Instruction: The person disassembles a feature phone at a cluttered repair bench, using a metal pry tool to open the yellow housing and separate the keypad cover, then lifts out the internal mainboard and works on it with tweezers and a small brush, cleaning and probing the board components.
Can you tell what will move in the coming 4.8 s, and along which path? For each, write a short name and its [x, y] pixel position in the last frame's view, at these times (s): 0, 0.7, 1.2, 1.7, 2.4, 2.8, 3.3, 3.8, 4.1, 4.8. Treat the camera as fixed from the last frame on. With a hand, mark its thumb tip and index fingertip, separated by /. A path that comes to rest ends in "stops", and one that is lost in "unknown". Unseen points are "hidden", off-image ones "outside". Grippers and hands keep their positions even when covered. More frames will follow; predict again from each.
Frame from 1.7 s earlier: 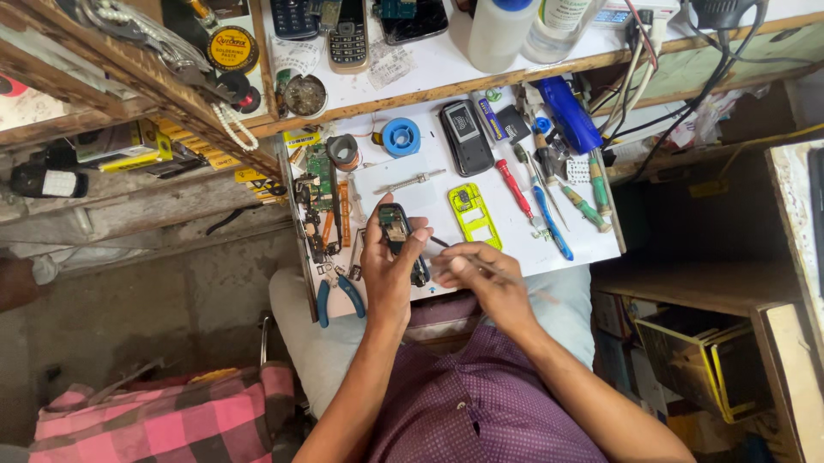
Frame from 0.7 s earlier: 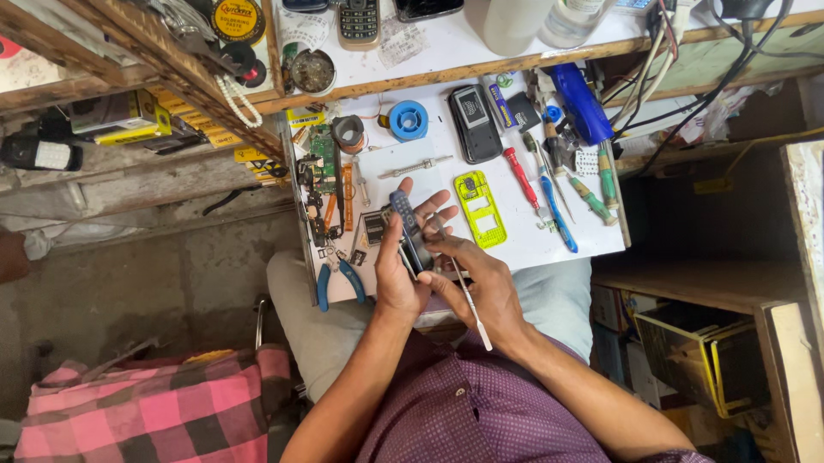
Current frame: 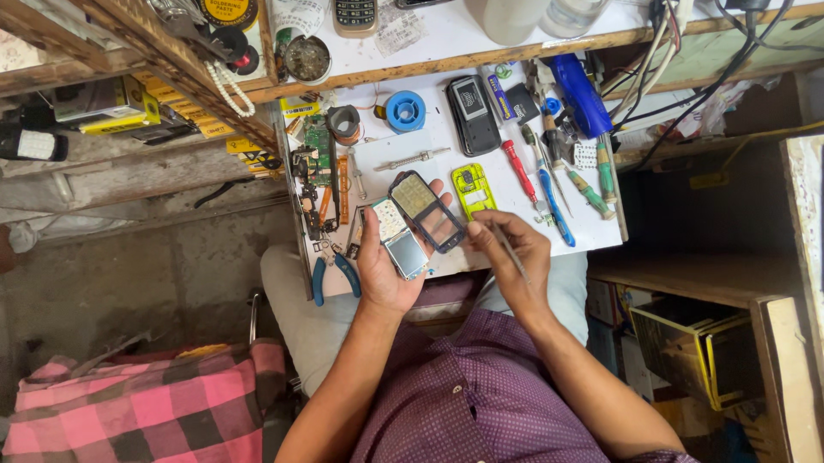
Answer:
phone mainboard with attached screen: [398, 239] [396, 257] [393, 274] [384, 251] [417, 224] [445, 241] [428, 218] [433, 223] [435, 224] [417, 226]
black phone front cover with keypad: [426, 212] [455, 225] [487, 210] [471, 210] [486, 200] stops
long thin metal pry tool: [510, 253] [538, 232] [510, 176] [509, 207] [507, 251] [493, 199] [498, 251] [494, 238] stops
left hand: [362, 209]/[413, 178] [399, 227]/[414, 210] [391, 244]/[417, 230] [356, 218]/[398, 200] [375, 211]/[394, 167] [452, 266]/[445, 210] [435, 239]/[417, 194] [440, 241]/[423, 193] [441, 242]/[423, 195] [437, 234]/[404, 188]
right hand: [475, 228]/[475, 215] [497, 217]/[503, 208] [478, 180]/[471, 175] [481, 180]/[484, 165] [453, 234]/[475, 232] [455, 221]/[456, 216] [456, 211]/[454, 192] [455, 211]/[452, 184] [455, 213]/[452, 193] [468, 208]/[447, 193]

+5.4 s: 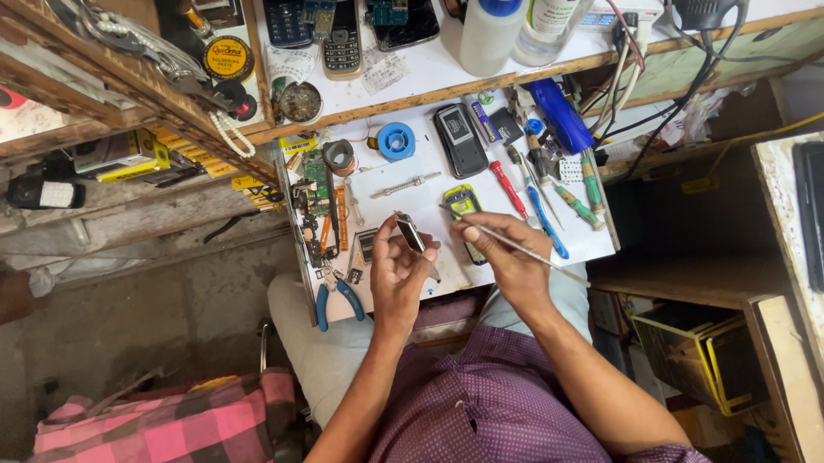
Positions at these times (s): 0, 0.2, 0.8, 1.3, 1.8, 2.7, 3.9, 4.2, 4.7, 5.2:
phone mainboard with attached screen: [413, 240] [418, 243] [418, 245] [421, 246] [422, 245] [424, 246] [426, 244] [429, 248] [427, 249] [427, 262]
long thin metal pry tool: [512, 244] [512, 247] [505, 272] [495, 288] [480, 286] [474, 270] [496, 288] [505, 269] [512, 268] [535, 273]
left hand: [431, 252]/[398, 215] [437, 255]/[404, 218] [440, 258]/[403, 217] [438, 262]/[408, 219] [440, 261]/[410, 218] [444, 260]/[411, 218] [445, 265]/[403, 224] [448, 263]/[410, 228] [436, 258]/[411, 234] [445, 266]/[419, 235]
right hand: [471, 233]/[469, 216] [465, 240]/[464, 234] [450, 258]/[450, 248] [443, 263]/[444, 252] [443, 263]/[441, 252] [445, 257]/[441, 245] [443, 259]/[438, 246] [452, 256]/[446, 243] [456, 259]/[448, 246] [475, 256]/[470, 247]

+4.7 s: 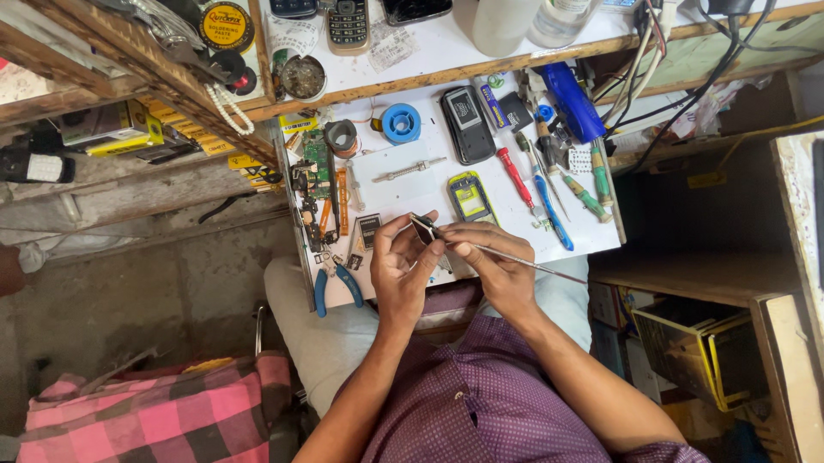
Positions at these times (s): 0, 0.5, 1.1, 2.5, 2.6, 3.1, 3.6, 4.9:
phone mainboard with attached screen: [429, 237] [428, 250] [435, 251] [454, 237] [455, 236] [462, 229] [465, 228] [424, 231]
long thin metal pry tool: [515, 258] [539, 264] [537, 259] [546, 211] [549, 211] [558, 199] [557, 194] [535, 198]
left hand: [438, 245]/[412, 220] [447, 254]/[421, 221] [454, 258]/[432, 222] [452, 260]/[432, 227] [451, 261]/[430, 226] [451, 261]/[428, 227] [452, 261]/[429, 228] [420, 248]/[417, 227]
right hand: [458, 247]/[450, 234] [478, 245]/[473, 236] [470, 247]/[466, 236] [485, 223]/[478, 216] [488, 221]/[481, 214] [507, 203]/[498, 200] [514, 194]/[505, 191] [534, 224]/[540, 207]

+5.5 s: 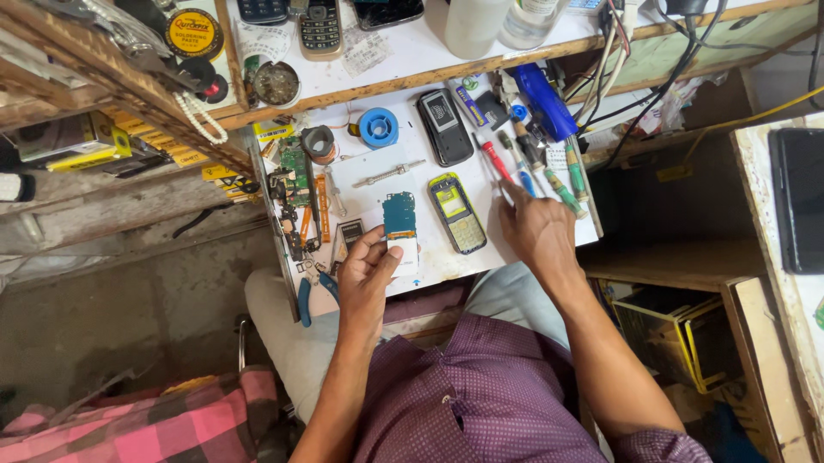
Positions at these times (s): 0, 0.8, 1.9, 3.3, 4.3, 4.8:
phone mainboard with attached screen: [400, 231] [418, 216] [405, 216] [402, 234] [398, 262] [394, 245]
left hand: [398, 250]/[393, 229] [414, 236]/[408, 211] [391, 233]/[395, 212] [401, 244]/[396, 225] [399, 266]/[389, 249] [398, 246]/[392, 229]
right hand: [503, 200]/[505, 180] [428, 217]/[425, 205] [412, 226]/[416, 210] [416, 232]/[421, 205] [431, 261]/[429, 241] [429, 251]/[428, 239]

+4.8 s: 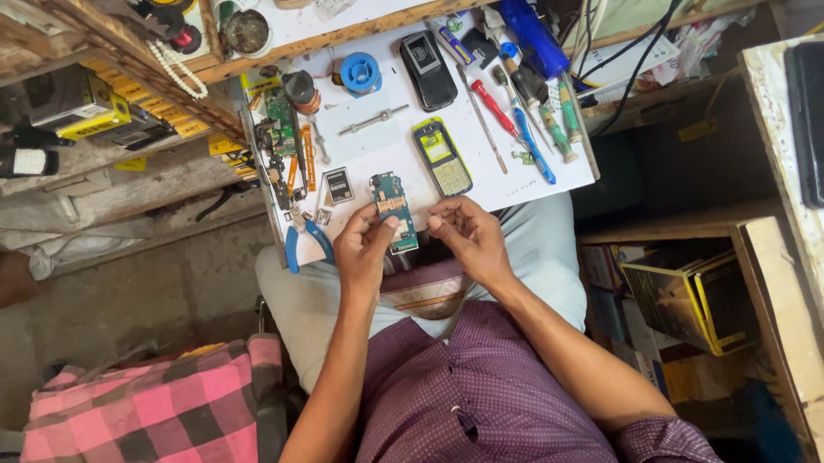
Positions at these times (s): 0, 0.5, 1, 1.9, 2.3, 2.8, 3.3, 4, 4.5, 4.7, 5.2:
phone mainboard with attached screen: [393, 212] [413, 237] [418, 244] [417, 228] [416, 185] [411, 169] [410, 169] [414, 170] [412, 174] stops
left hand: [396, 213]/[390, 197] [413, 241]/[411, 222] [414, 242]/[419, 225] [409, 227]/[412, 212] [412, 184]/[415, 168] [411, 155]/[407, 145] [408, 155]/[408, 146] [406, 155]/[409, 147] [407, 166]/[409, 157] [405, 169]/[408, 159] [406, 177]/[407, 165]
right hand: [426, 216]/[426, 204] [433, 227]/[422, 212] [427, 234]/[420, 219] [447, 227]/[442, 202] [447, 179]/[440, 147] [444, 173]/[439, 134] [442, 168]/[436, 134] [444, 170]/[443, 138] [445, 178]/[437, 144] [446, 179]/[438, 145] [447, 182]/[442, 150]

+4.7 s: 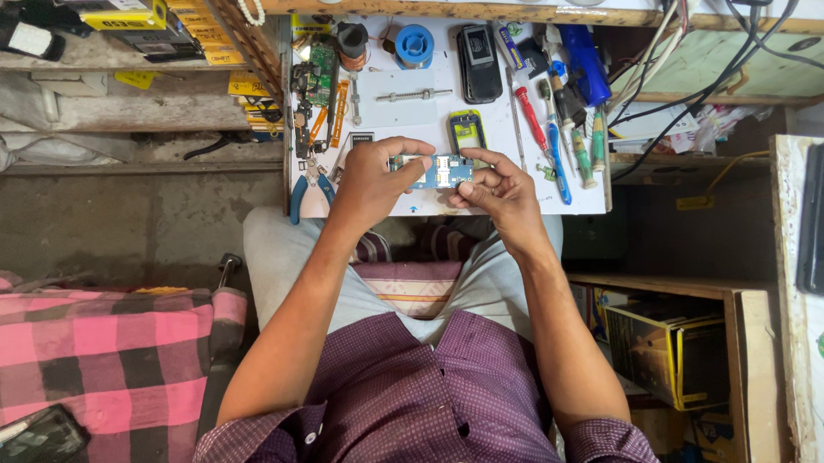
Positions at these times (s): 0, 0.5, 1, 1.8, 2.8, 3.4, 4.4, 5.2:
phone mainboard with attached screen: [431, 171] [431, 174] [412, 177] [414, 168] [413, 160] [414, 161] [412, 212] [415, 214]
metal tweezers: [564, 145] [564, 145] [564, 145] [564, 145] [564, 145] [577, 145] [482, 215] [469, 219]
left hand: [428, 162]/[431, 153] [426, 170]/[429, 159] [413, 177]/[408, 163] [413, 160]/[403, 152] [417, 153]/[406, 140] [417, 151]/[408, 140] [410, 201]/[418, 184] [411, 209]/[418, 190]
right hand: [462, 184]/[462, 149] [462, 186]/[465, 155] [495, 175]/[501, 148] [426, 272]/[441, 268] [570, 146]/[571, 145] [587, 159]/[589, 151] [466, 214]/[470, 204] [452, 213]/[453, 201]

